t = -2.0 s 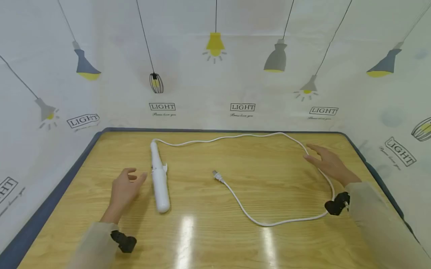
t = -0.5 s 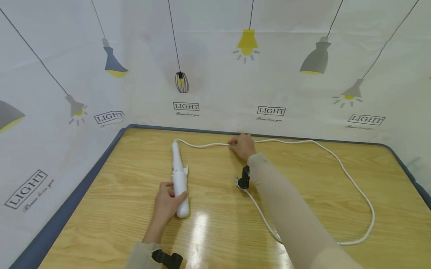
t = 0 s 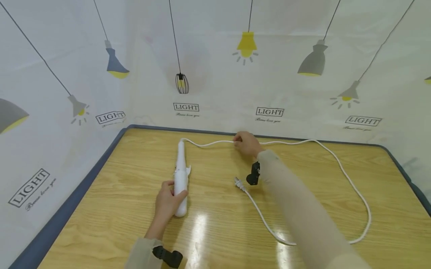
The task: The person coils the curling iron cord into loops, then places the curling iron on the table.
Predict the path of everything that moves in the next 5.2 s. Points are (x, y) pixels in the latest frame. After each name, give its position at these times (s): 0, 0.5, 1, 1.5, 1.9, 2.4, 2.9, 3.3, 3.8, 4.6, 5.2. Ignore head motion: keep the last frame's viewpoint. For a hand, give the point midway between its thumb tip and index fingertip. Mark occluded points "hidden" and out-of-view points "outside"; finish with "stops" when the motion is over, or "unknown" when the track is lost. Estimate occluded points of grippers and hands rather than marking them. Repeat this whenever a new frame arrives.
white curling iron with cord: (181, 178) (183, 168) (191, 157) (200, 146) (209, 132) (218, 129) (237, 177) (240, 217) (244, 215) (233, 162) (234, 145)
left hand: (182, 184) (179, 177) (187, 165) (195, 152) (200, 139) (205, 138) (215, 176) (217, 204) (221, 203) (214, 163) (217, 147)
right hand: (234, 142) (242, 135) (256, 136) (270, 144) (277, 160) (277, 172) (271, 170) (270, 161) (278, 141) (308, 164) (319, 185)

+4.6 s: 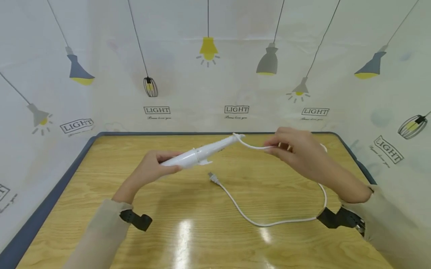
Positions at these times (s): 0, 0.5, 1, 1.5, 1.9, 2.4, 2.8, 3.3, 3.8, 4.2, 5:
white curling iron with cord: (199, 155) (199, 138) (205, 136) (209, 161) (212, 180) (217, 186) (215, 175) (213, 157) (211, 144) (212, 142) (221, 169)
left hand: (186, 159) (186, 144) (189, 144) (188, 164) (189, 178) (195, 182) (197, 175) (199, 161) (196, 151) (195, 151) (200, 172)
right hand: (263, 150) (274, 167) (264, 161) (255, 153) (251, 146) (260, 138) (270, 143) (272, 155) (271, 162) (267, 158) (248, 155)

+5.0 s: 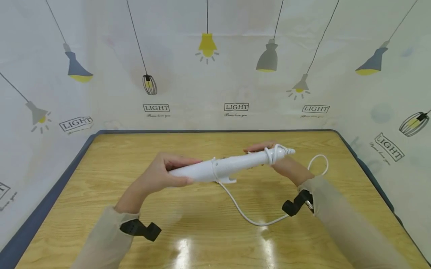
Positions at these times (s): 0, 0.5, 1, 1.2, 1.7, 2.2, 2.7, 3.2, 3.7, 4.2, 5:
white curling iron with cord: (220, 167) (219, 190) (217, 185) (215, 173) (213, 156) (213, 146) (215, 148) (219, 169) (217, 191) (214, 183) (206, 151)
left hand: (199, 170) (195, 184) (196, 181) (196, 174) (198, 162) (197, 154) (196, 156) (195, 172) (192, 186) (195, 182) (192, 158)
right hand: (247, 153) (249, 151) (262, 150) (265, 150) (265, 156) (261, 156) (257, 153) (250, 161) (255, 160) (255, 156) (256, 155)

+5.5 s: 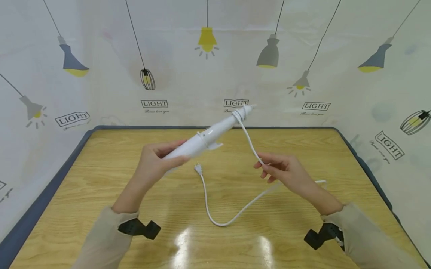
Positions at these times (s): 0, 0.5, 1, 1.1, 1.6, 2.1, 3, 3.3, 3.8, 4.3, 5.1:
white curling iron with cord: (205, 138) (213, 148) (219, 170) (220, 174) (220, 196) (216, 187) (208, 153) (212, 151) (207, 142) (200, 132) (199, 130)
left hand: (190, 148) (193, 156) (194, 172) (194, 175) (196, 190) (197, 184) (193, 159) (198, 157) (193, 152) (183, 143) (181, 144)
right hand: (256, 159) (248, 156) (249, 159) (250, 157) (257, 155) (261, 155) (261, 153) (257, 151) (256, 151) (261, 168) (261, 167)

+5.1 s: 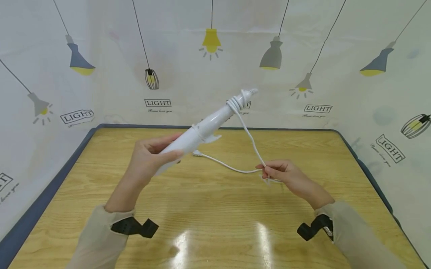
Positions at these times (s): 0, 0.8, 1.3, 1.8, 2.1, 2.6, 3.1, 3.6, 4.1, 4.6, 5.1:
white curling iron with cord: (203, 129) (210, 156) (215, 182) (221, 193) (217, 189) (209, 172) (200, 161) (195, 159) (200, 159) (193, 142) (188, 126)
left hand: (184, 143) (186, 162) (189, 181) (196, 188) (195, 186) (191, 174) (182, 165) (177, 163) (182, 164) (178, 152) (174, 139)
right hand: (262, 167) (249, 153) (247, 132) (251, 127) (253, 126) (265, 134) (273, 148) (294, 150) (278, 141) (261, 160) (259, 168)

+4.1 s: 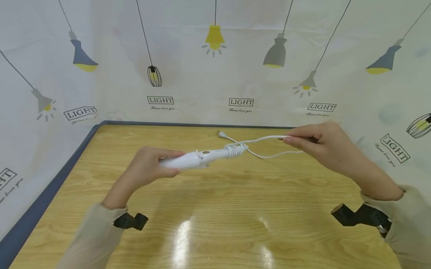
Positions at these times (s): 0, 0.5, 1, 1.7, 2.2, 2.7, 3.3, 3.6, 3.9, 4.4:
white curling iron with cord: (203, 157) (196, 140) (191, 124) (206, 148) (218, 176) (222, 201) (218, 192) (214, 179) (210, 167) (205, 147)
left hand: (184, 162) (181, 150) (177, 137) (184, 157) (190, 176) (195, 193) (200, 189) (200, 179) (197, 170) (192, 155)
right hand: (282, 140) (265, 159) (262, 167) (248, 156) (248, 141) (247, 143) (254, 145) (259, 151) (260, 159) (260, 163)

